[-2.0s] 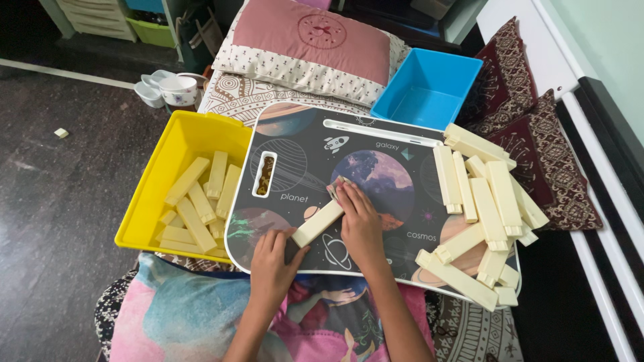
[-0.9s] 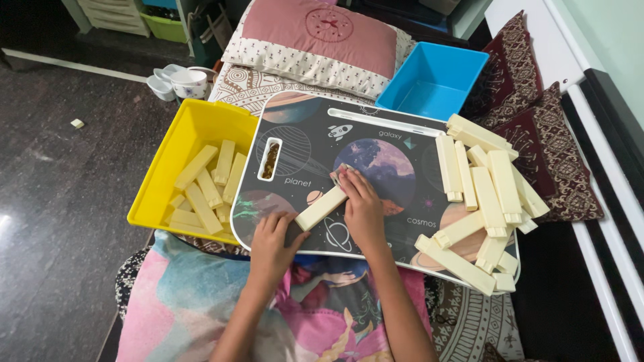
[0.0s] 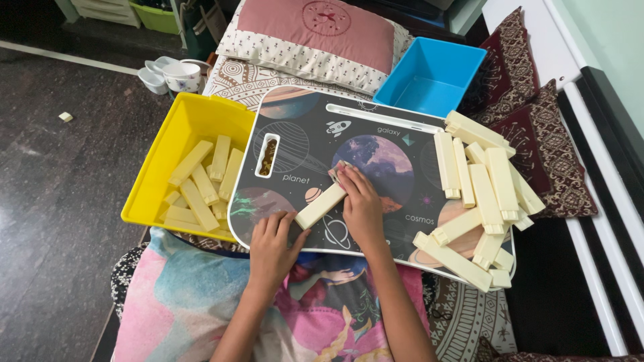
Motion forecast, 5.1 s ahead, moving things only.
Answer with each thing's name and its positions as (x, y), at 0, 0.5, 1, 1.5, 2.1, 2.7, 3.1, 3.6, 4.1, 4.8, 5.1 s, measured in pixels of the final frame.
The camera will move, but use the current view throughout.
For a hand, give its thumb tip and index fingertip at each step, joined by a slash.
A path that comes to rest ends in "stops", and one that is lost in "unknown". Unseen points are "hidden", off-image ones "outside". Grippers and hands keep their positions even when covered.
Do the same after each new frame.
small patterned cloth: (342, 173) (342, 173) (342, 173) (341, 173) (331, 183) (301, 206) (301, 204) (303, 201) (349, 167) stops
right hand: (350, 193)/(340, 173) (349, 192)/(340, 172) (350, 193)/(339, 172) (348, 192)/(339, 172) (341, 210)/(327, 185) (311, 229)/(298, 209) (310, 228)/(297, 209) (319, 226)/(303, 207) (358, 191)/(347, 168) stops

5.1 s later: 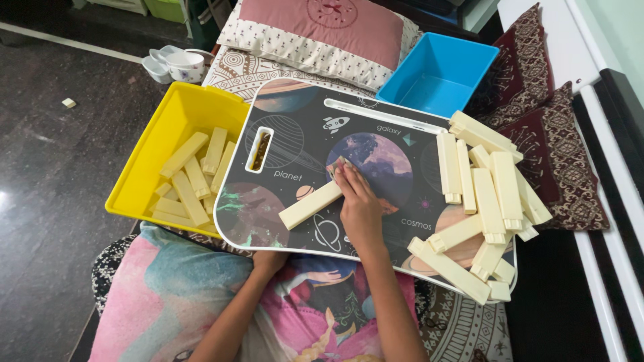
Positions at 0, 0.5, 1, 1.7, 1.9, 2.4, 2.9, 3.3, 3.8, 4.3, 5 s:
cream plastic block: (314, 202) (314, 202) (324, 201) (319, 203) (321, 203) (204, 164) hidden hidden hidden (222, 153) (222, 153)
cream plastic block: (449, 168) (449, 168) (449, 168) (449, 168) (449, 168) (449, 168) (449, 168) (443, 164) (415, 169) (355, 185) (331, 197)
small patterned cloth: (340, 169) (340, 168) (293, 196) (308, 175) (295, 202) (367, 176) (383, 185) (362, 167) (373, 190) (356, 213) (359, 159)
left hand: (289, 243)/(286, 236) (313, 290)/(311, 282) (285, 236)/(276, 209) (286, 229)/(277, 205) (285, 228)/(276, 203) (204, 199)/(169, 189) (393, 157)/(399, 136) (436, 148)/(459, 130) (399, 157)/(424, 138) (330, 195)/(329, 170) (311, 223)/(306, 191)
right hand: (349, 191)/(339, 168) (348, 192)/(338, 168) (308, 226)/(298, 202) (313, 198)/(308, 176) (315, 214)/(305, 195) (376, 205)/(367, 180) (369, 211)/(366, 183) (362, 210)/(361, 187) (364, 209)/(359, 191) (378, 213)/(360, 200) (360, 185)/(353, 162)

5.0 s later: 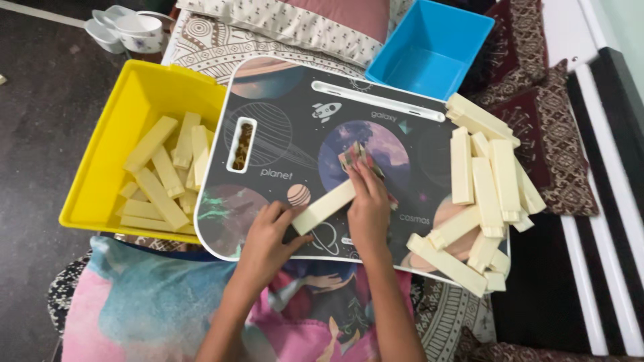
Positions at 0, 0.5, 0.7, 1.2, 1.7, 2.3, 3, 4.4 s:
small patterned cloth: (357, 162) (350, 161) (359, 168) (342, 171) (298, 194) (346, 185) (299, 207) (355, 185)
left hand: (309, 240)/(302, 204) (309, 234)/(302, 200) (309, 234)/(301, 202) (309, 237)/(299, 205) (302, 232)/(289, 207) (300, 227)/(285, 207) (297, 231)/(289, 208) (307, 239)/(298, 212)
right hand: (360, 190)/(351, 165) (351, 182)/(359, 155) (375, 187)/(376, 162) (347, 190)/(346, 175) (316, 222)/(305, 201) (353, 206)/(354, 182) (312, 226)/(304, 206) (361, 205)/(360, 179)

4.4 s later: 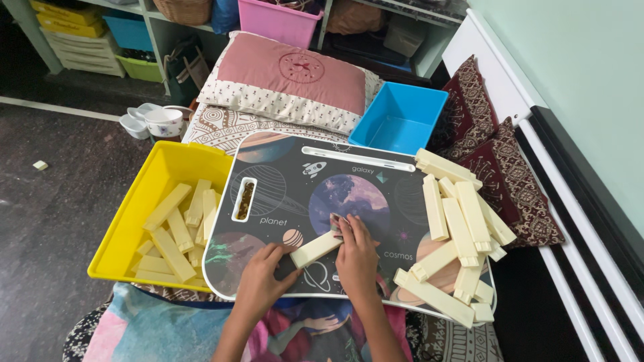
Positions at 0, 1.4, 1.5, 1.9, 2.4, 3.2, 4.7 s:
small patterned cloth: (340, 225) (343, 220) (339, 224) (335, 228) (310, 241) (327, 228) (328, 228)
right hand: (347, 242)/(344, 219) (352, 240)/(350, 212) (347, 240)/(343, 217) (338, 244)/(336, 221) (318, 259)/(313, 234) (333, 249)/(324, 224) (338, 250)/(325, 224)

